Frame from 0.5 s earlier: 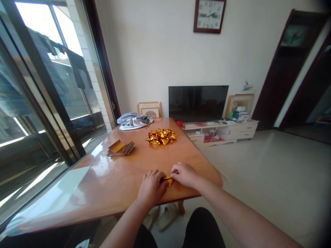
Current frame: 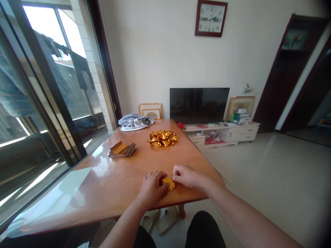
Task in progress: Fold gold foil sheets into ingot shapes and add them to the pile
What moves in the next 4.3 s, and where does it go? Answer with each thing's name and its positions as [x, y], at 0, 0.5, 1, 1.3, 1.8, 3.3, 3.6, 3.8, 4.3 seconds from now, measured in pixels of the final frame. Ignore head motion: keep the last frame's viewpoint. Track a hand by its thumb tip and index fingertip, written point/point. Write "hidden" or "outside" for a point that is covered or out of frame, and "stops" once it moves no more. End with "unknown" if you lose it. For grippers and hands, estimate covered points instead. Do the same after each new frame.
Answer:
gold foil sheet: [170, 183] [165, 192] [161, 210] [160, 225] [161, 235] hidden [164, 231] outside outside
left hand: [167, 185]/[167, 179] [165, 188]/[165, 194] [156, 206]/[155, 212] [155, 224]/[154, 229] [152, 236]/[153, 234] unknown
right hand: [175, 180]/[177, 180] [171, 187]/[171, 186] [170, 201]/[174, 209] [169, 213]/[177, 222] [176, 221]/[181, 227] [165, 223]/[167, 221] [170, 235]/[172, 234] outside/[175, 246] [155, 247]/outside

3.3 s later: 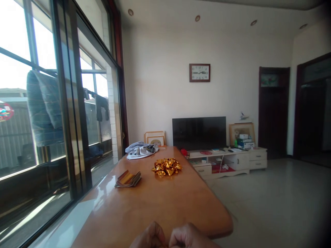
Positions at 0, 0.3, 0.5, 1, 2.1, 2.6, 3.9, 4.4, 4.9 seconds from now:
right hand: outside outside outside outside outside [162, 246]/outside outside outside outside

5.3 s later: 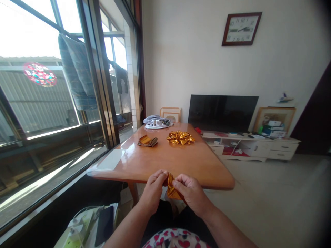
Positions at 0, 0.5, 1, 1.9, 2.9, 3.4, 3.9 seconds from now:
gold foil sheet: [173, 187] [173, 186] [173, 183] [175, 191] [174, 197] [172, 183] [175, 178]
left hand: [168, 172]/[169, 182] [170, 174]/[169, 180] [171, 176]/[170, 180] [174, 186]/[171, 191] [175, 192]/[177, 193] [174, 177]/[173, 182] [177, 177]/[177, 176]
right hand: [174, 182]/[176, 187] [174, 180]/[175, 186] [176, 179]/[177, 185] [181, 183]/[184, 190] [178, 184]/[181, 194] [185, 172]/[182, 176] [180, 176]/[178, 177]

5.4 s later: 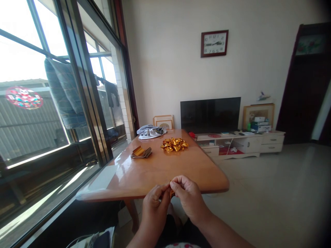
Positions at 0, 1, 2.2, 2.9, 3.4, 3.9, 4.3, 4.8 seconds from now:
gold foil sheet: [171, 192] [176, 199] [179, 191] [179, 190] [176, 188] [174, 189] [173, 187] [170, 188]
left hand: [170, 191]/[173, 189] [177, 192]/[179, 191] [172, 197]/[172, 186] [173, 194]/[174, 197] [168, 194]/[170, 194] [165, 192]/[167, 190] [167, 192]/[168, 190] [165, 189]/[166, 194]
right hand: [172, 182]/[172, 186] [178, 180]/[178, 188] [186, 175]/[186, 182] [187, 175]/[186, 182] [188, 175]/[186, 181] [183, 179]/[183, 182] [181, 182]/[183, 183] [179, 185]/[180, 185]

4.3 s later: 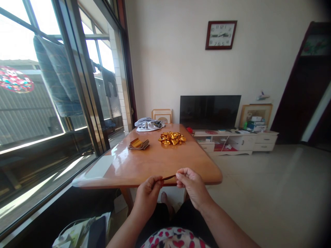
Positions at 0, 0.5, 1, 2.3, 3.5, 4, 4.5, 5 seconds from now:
left hand: [163, 182]/[164, 180] [162, 179]/[162, 184] [163, 181]/[162, 178] [160, 181]/[157, 173] [161, 184]/[162, 176] [162, 184]/[163, 176] stops
right hand: [177, 173]/[178, 174] [175, 176]/[176, 176] [176, 181]/[176, 178] [172, 182]/[169, 173] [174, 182]/[169, 173] [173, 182]/[168, 174] [174, 182]/[169, 174] [174, 182]/[171, 175]

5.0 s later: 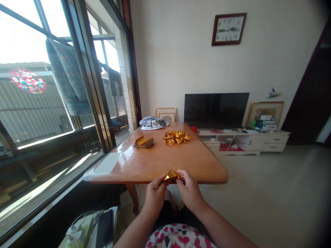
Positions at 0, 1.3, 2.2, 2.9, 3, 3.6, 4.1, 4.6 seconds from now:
gold foil sheet: [172, 176] [171, 178] [171, 177] [170, 179] [171, 179] [170, 183] stops
right hand: [179, 180]/[176, 172] [181, 180]/[177, 180] [181, 180]/[178, 181] [181, 180]/[179, 183] [181, 180]/[179, 185] [181, 182]/[181, 189] [181, 182]/[181, 189] [179, 178]/[179, 187]

